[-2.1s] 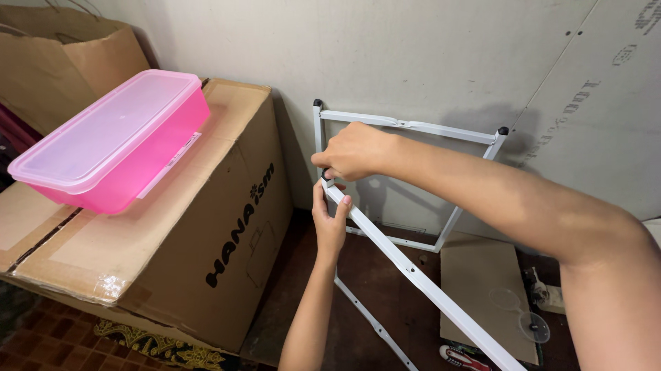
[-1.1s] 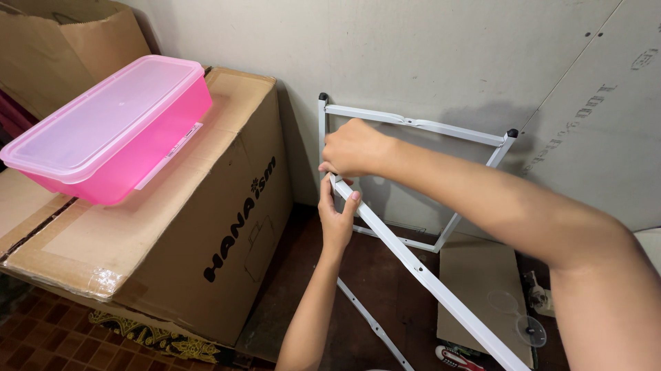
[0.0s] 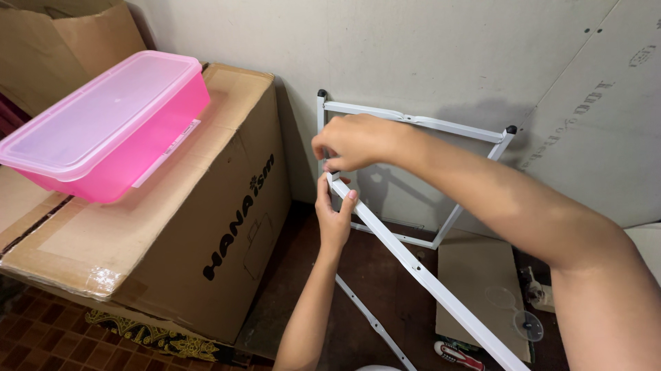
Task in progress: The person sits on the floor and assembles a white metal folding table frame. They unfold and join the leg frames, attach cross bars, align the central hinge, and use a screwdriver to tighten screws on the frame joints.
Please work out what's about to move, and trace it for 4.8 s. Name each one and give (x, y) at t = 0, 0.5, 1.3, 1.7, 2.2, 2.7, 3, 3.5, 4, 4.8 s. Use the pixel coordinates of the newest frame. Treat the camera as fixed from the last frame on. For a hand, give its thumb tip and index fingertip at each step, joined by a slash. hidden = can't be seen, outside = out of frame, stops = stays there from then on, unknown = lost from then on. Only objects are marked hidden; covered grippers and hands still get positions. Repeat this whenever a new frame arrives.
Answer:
white rectangular metal leg frame: (416, 268) (415, 271) (414, 271) (416, 270) (417, 271) (419, 268) (423, 265) (427, 261) (424, 263) (387, 313)
black plastic foot cap: hidden hidden hidden hidden hidden hidden hidden hidden (339, 165) (216, 270)
left hand: (355, 193)/(340, 173) (353, 193)/(339, 173) (354, 192)/(342, 177) (355, 191)/(342, 176) (356, 194)/(341, 173) (357, 191)/(344, 172) (360, 188)/(347, 171) (363, 187)/(349, 169) (361, 189)/(333, 158) (216, 260)/(214, 258)
right hand: (329, 165)/(332, 161) (329, 167)/(337, 164) (326, 168)/(342, 166) (325, 170)/(345, 163) (328, 179)/(344, 155) (324, 181)/(345, 163) (323, 163)/(353, 163) (336, 165)/(348, 168) (423, 223)/(432, 218) (568, 360)/(577, 341)

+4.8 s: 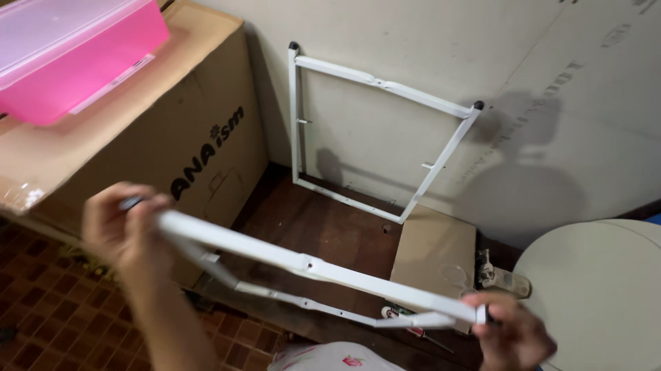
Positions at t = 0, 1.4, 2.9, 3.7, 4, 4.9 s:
white rectangular metal leg frame: (309, 267) (391, 221) (429, 280) (412, 265) (388, 273) (403, 271)
black plastic foot cap: hidden hidden hidden hidden (466, 285) (414, 172)
left hand: (142, 198)/(141, 195) outside (440, 280)/(429, 266) (410, 250)/(414, 247) (365, 184)/(355, 154) (367, 162)/(362, 168)
right hand: (478, 327)/(488, 311) outside (488, 313)/(478, 304) (482, 289)/(476, 284) (474, 281)/(461, 277) (415, 181)/(409, 166)

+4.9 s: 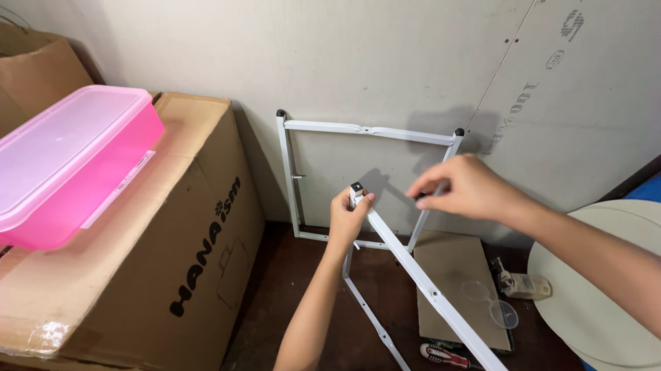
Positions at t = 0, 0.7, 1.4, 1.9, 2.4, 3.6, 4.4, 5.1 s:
black plastic foot cap: (419, 197) (356, 185) (359, 187) (359, 189) hidden (358, 178) stops
left hand: (371, 196)/(367, 203) (370, 193)/(364, 202) (370, 193)/(368, 201) (369, 195)/(366, 204) (370, 194)/(366, 200) (368, 193)/(366, 202) (361, 185)/(349, 174) (359, 182)/(352, 165)
right hand: (423, 205)/(413, 192) (367, 182)/(353, 179) (344, 182)/(381, 173) (346, 185)/(379, 177) (354, 181)/(350, 176) (359, 183)/(364, 179) (417, 305)/(406, 285) (457, 275)/(435, 299)

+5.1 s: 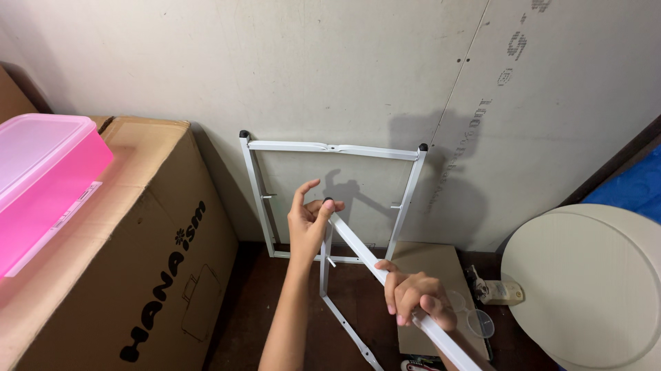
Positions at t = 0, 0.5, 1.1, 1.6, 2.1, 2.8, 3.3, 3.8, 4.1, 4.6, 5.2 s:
white rectangular metal leg frame: (415, 311) (418, 315) (422, 310) (426, 317) (426, 317) (421, 318) (419, 326) (424, 322) (426, 319) (410, 319) (418, 313)
left hand: (327, 202)/(320, 183) (337, 201)/(324, 198) (348, 191)/(322, 207) (348, 197)/(321, 200) (345, 194)/(318, 206) (348, 196)/(323, 205) (339, 203)/(314, 207) (346, 203)/(319, 207) (342, 203)/(332, 202) (321, 202)/(328, 206) (345, 323)/(341, 309)
right hand: (427, 297)/(408, 322) (427, 298)/(412, 324) (429, 288)/(412, 315) (433, 298)/(415, 324) (433, 297)/(415, 325) (433, 304)/(415, 333) (435, 307)/(416, 336) (436, 305)/(419, 335) (433, 304)/(417, 332) (418, 303)/(406, 331) (427, 294)/(422, 312)

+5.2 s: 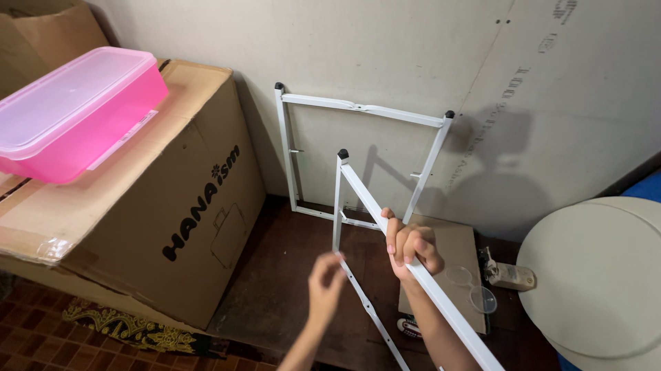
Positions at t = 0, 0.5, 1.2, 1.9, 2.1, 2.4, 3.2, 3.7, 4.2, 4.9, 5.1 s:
white rectangular metal leg frame: (409, 260) (348, 220) (316, 207) (337, 192) (324, 188) (265, 183) (253, 168) (287, 151) (303, 148) (326, 165) (325, 167)
white rectangular metal leg frame: (358, 107) (358, 107) (358, 107) (362, 111) (358, 117) (361, 126) (387, 131) (379, 127) (343, 141) (332, 160) (329, 161)
black plastic foot cap: hidden hidden (369, 335) (368, 323) (337, 310) (203, 289) (126, 280) (166, 237) (231, 247) (278, 246) (270, 251)
black plastic foot cap: (343, 155) (289, 128) (284, 117) (327, 108) (321, 107) (278, 110) (292, 91) (314, 84) (335, 77) (356, 98) (357, 100)
left hand: (344, 271)/(342, 259) (332, 335)/(329, 301) (347, 353)/(347, 350) (313, 335)/(327, 349) (292, 332)/(308, 348) (249, 335)/(267, 363) (227, 324)/(247, 360) (241, 306)/(240, 336) (260, 295)/(262, 325) (277, 287)/(285, 313) (280, 286)/(286, 313)
right hand: (421, 242)/(414, 261) (348, 203)/(350, 221) (382, 158)/(396, 143) (435, 166)/(427, 179) (428, 180)/(423, 194) (426, 205)/(419, 219) (436, 234)/(424, 249) (430, 244)/(417, 247) (416, 249)/(404, 254) (401, 260)/(392, 268) (400, 261)/(394, 270)

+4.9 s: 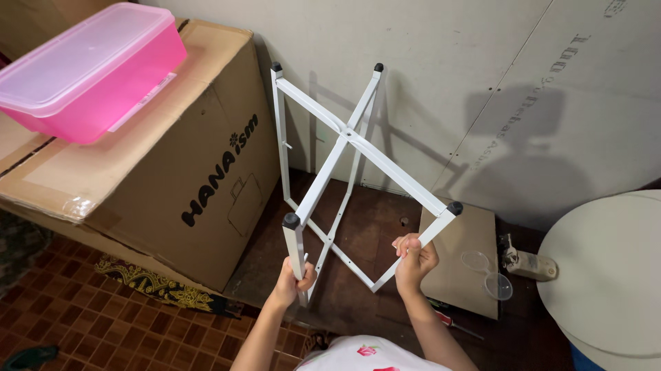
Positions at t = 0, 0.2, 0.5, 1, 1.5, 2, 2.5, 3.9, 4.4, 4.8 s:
white rectangular metal leg frame: (343, 139) (341, 142) (331, 155) (333, 164) (352, 177) (340, 182) (356, 197) (367, 210) (357, 219) (352, 238)
white rectangular metal leg frame: (349, 134) (346, 136) (336, 149) (336, 158) (355, 170) (342, 172) (355, 184) (365, 193) (359, 204) (356, 223)
black plastic foot cap: (291, 221) (283, 224) (262, 249) (262, 278) (228, 239) (207, 257) (282, 337) outside (204, 362) (183, 368)
black plastic foot cap: (379, 67) (379, 70) (375, 76) (373, 75) (440, 111) (430, 108) (400, 99) (403, 102) (434, 120) (444, 133)
left hand: (290, 260)/(297, 285) (293, 259)/(298, 285) (286, 269)/(291, 292) (307, 275)/(304, 293) (281, 261)/(270, 280) (273, 270)/(267, 286) (312, 307)/(304, 324) (339, 280)/(330, 250) (326, 282)/(335, 254) (320, 278)/(331, 254)
right hand: (417, 239)/(406, 247) (416, 240)/(408, 249) (400, 257)/(397, 250) (406, 272)/(395, 261) (430, 273)/(425, 275) (416, 272)/(418, 258) (356, 291)/(352, 286) (340, 269)/(337, 253) (339, 268)/(341, 249) (341, 271)/(343, 256)

